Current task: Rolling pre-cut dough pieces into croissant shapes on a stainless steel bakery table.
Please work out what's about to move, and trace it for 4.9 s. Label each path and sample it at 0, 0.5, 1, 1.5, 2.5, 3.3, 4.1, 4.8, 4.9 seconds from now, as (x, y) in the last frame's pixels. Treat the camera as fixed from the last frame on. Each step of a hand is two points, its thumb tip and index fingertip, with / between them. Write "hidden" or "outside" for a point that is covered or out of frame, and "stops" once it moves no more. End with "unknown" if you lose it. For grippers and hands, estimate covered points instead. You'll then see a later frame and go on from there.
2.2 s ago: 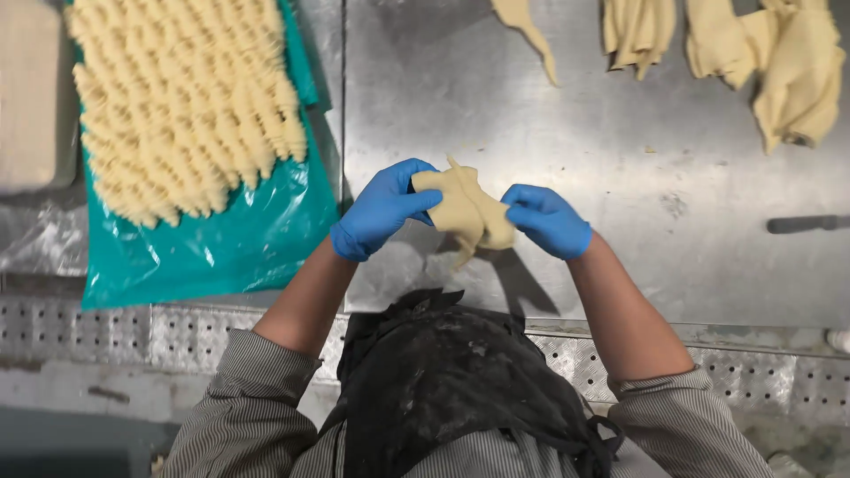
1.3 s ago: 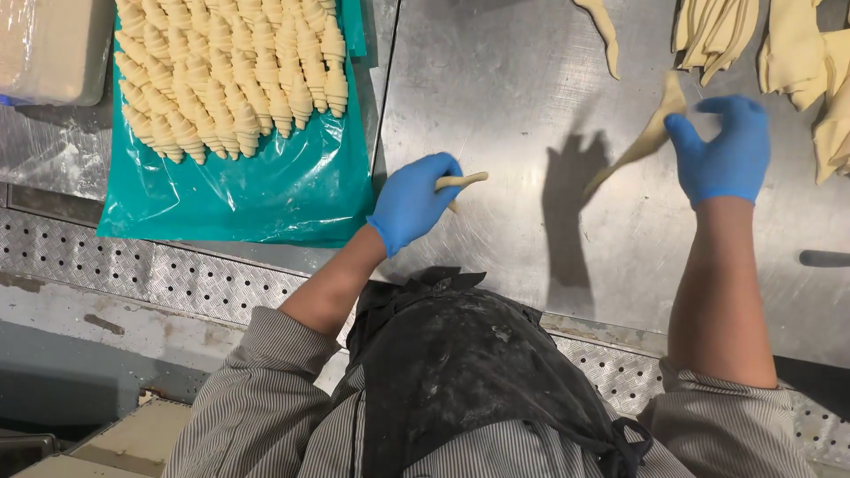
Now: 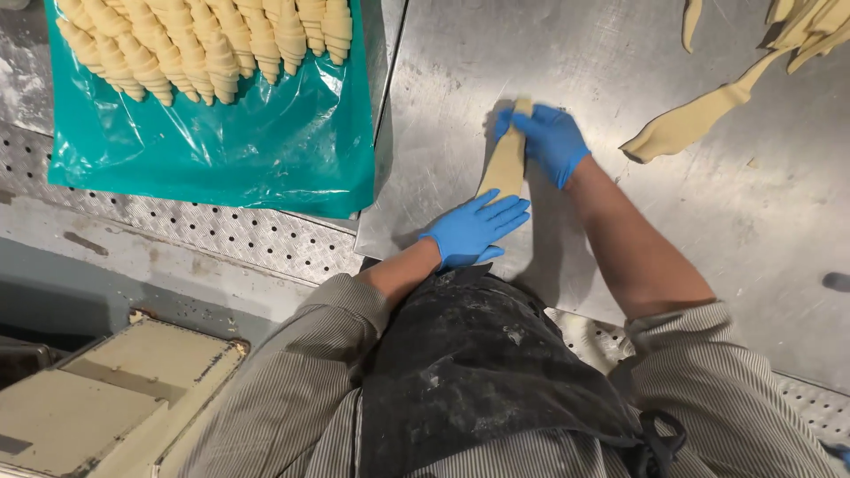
triangular croissant dough piece: (505, 166) (497, 139) (508, 152) (499, 159) (487, 161) (500, 334) (503, 347) (517, 349) (523, 343)
left hand: (502, 254)/(526, 211) (491, 255)/(516, 215) (486, 210)/(483, 201) (482, 221)/(492, 183) (450, 185)/(444, 154) (462, 264)/(470, 252) (475, 269)/(484, 253) (472, 260)/(486, 247) (470, 257)/(485, 246)
right hand: (516, 117)/(508, 110) (524, 67)/(536, 44) (510, 214)/(508, 202) (480, 236)/(498, 191) (489, 156)/(488, 127) (542, 269)/(513, 224) (530, 285)/(506, 239) (539, 286)/(515, 230) (548, 275)/(529, 223)

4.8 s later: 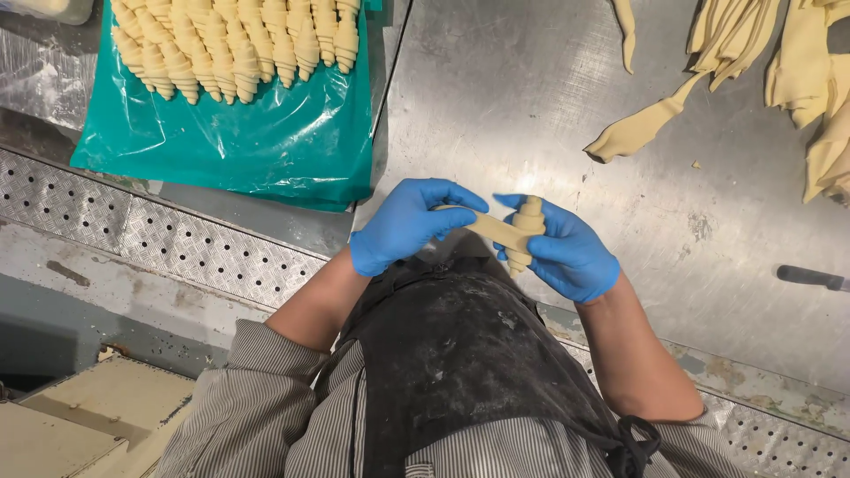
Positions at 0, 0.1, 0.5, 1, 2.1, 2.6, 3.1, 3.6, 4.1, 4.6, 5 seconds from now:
triangular croissant dough piece: (519, 234) (523, 230) (517, 230) (522, 227) (360, 96) (359, 70) (306, 62) stops
triangular croissant dough piece: (624, 24) (624, 24) (624, 24) (624, 24) (624, 24) (624, 24) (624, 24) (624, 24) outside outside outside
left hand: (470, 220)/(481, 212) (468, 217)/(481, 211) (479, 221)/(492, 208) (471, 216)/(478, 211) (340, 89)/(334, 36) (366, 109)/(366, 60) (519, 77)/(527, 40) outside outside outside/(614, 3) outside
right hand: (528, 244)/(505, 203) (535, 234)/(516, 198) (520, 238)/(507, 204) (525, 238)/(507, 195) (369, 112)/(381, 94) (380, 100)/(384, 81) (580, 202)/(582, 196) (609, 237)/(612, 226) (617, 242)/(624, 230) (606, 251)/(611, 237) (608, 244)/(613, 232)

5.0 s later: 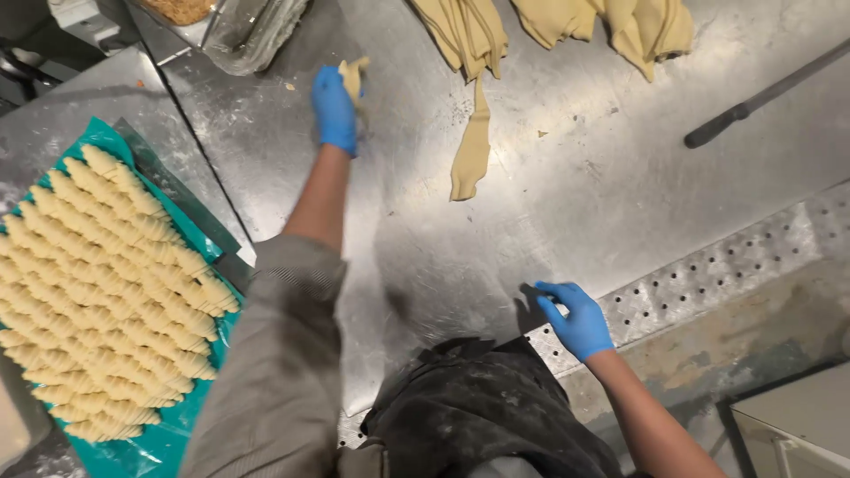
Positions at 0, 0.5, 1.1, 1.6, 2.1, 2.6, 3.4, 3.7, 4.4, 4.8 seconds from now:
triangular croissant dough piece: (352, 78) (363, 415) (322, 432) (317, 426) (280, 414) (292, 394) (336, 322) (315, 303) (314, 312) (355, 305)
left hand: (335, 72)/(344, 79) (384, 315)/(383, 310) (403, 365)/(407, 336) (403, 393)/(405, 345) (380, 352)/(352, 321) (379, 339)/(378, 315) (432, 348)/(426, 307) (441, 349)/(430, 304) (405, 345)/(406, 309) (395, 339)/(394, 329)
right hand: (540, 301)/(537, 285) (399, 337)/(396, 316) (396, 319)/(389, 308) (396, 297)/(385, 283) (381, 287)/(375, 268) (386, 267)/(379, 256) (388, 254)/(385, 252) (346, 221)/(347, 220) (350, 200)/(350, 186) (422, 334)/(412, 322)

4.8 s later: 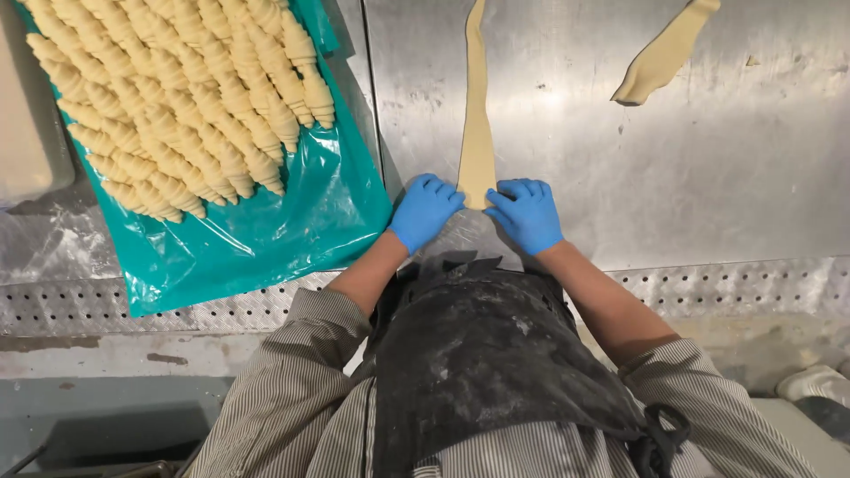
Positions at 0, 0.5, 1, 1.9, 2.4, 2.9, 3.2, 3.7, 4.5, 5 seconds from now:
triangular croissant dough piece: (475, 143) (468, 148) (475, 147) (489, 135) (467, 118) (480, 220) (470, 248) (481, 257) (490, 251) (484, 251)
left hand: (456, 211)/(458, 201) (447, 223)/(456, 210) (470, 236)/(471, 193) (480, 206)/(474, 163) (438, 212)/(430, 181) (439, 230)/(443, 243) (435, 264)/(441, 256) (423, 273)/(427, 258) (435, 260)/(448, 241) (432, 260)/(444, 239)
right hand: (492, 216)/(490, 198) (498, 223)/(484, 204) (473, 244)/(478, 198) (493, 202)/(498, 162) (466, 157)/(451, 130) (494, 218)/(469, 193) (482, 255)/(456, 222) (489, 270)/(464, 227) stops

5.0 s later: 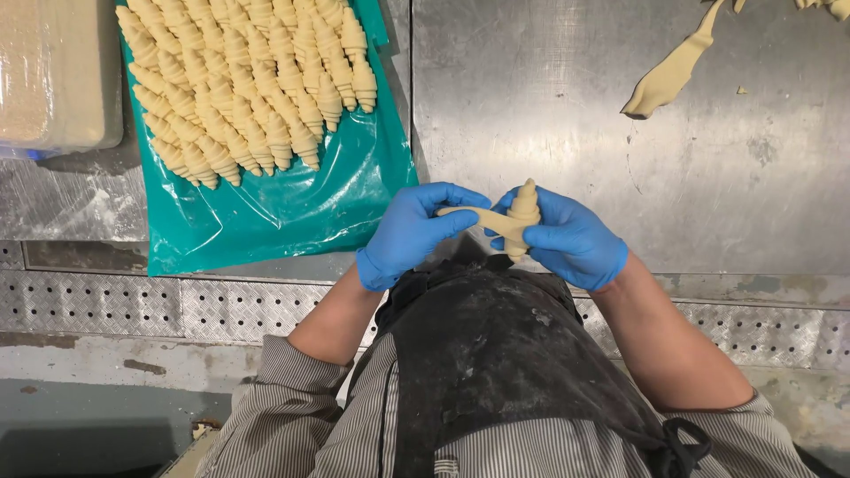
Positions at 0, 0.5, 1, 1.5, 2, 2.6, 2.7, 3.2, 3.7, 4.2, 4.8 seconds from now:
triangular croissant dough piece: (668, 76) (668, 76) (668, 76) (668, 76) (668, 76) (668, 76) (684, 70) (655, 75) (541, 147) (552, 143) (527, 130)
triangular croissant dough piece: (518, 222) (517, 221) (509, 211) (480, 209) (325, 120) (335, 109) (327, 126) stops
left hand: (472, 220)/(484, 204) (477, 223)/(484, 212) (482, 218)/(489, 207) (462, 215)/(464, 197) (342, 115)/(309, 89) (364, 118)/(311, 86) (368, 123)/(310, 95) (520, 150)/(505, 122) (535, 157)/(548, 145) (500, 218)/(504, 196) (529, 234)/(543, 188)
right hand: (524, 234)/(501, 203) (528, 227)/(503, 199) (526, 220)/(499, 194) (494, 214)/(477, 192) (500, 158)/(491, 146) (675, 106)/(687, 104) (672, 106)/(677, 110) (646, 89)/(656, 92) (562, 180)/(548, 177) (549, 149)/(528, 146) (522, 134)/(516, 136)

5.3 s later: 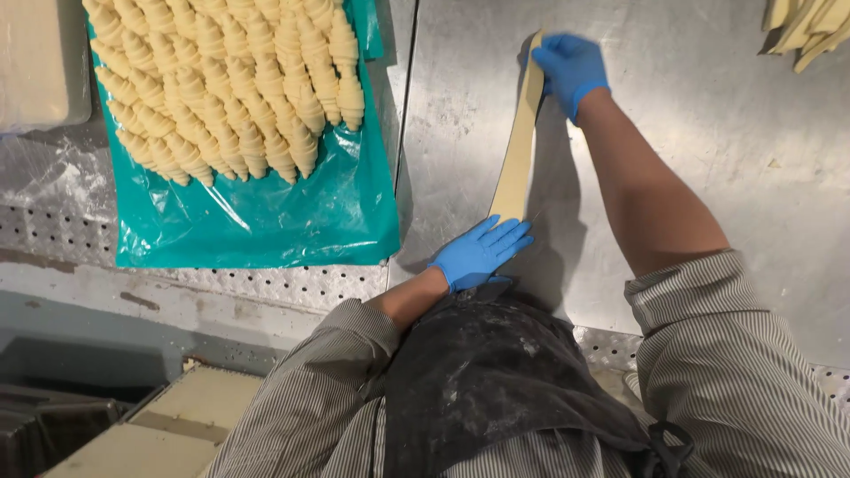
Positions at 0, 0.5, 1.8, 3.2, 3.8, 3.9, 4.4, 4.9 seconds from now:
triangular croissant dough piece: (518, 157) (509, 188) (499, 177) (460, 334) (455, 370) (456, 372) (452, 375) (471, 375)
left hand: (503, 275)/(528, 236) (480, 257)/(487, 246) (475, 255)/(489, 216) (438, 306)/(450, 289) (435, 326)/(445, 308) (431, 325)/(442, 306) (436, 328)/(446, 309) (436, 321)/(449, 304)
right hand: (537, 51)/(533, 46) (499, 267)/(505, 254) (482, 257)/(497, 216) (519, 295)/(491, 242) (492, 339)/(469, 290) (486, 342)/(464, 296) (484, 350)/(463, 298) (495, 346)/(470, 300)

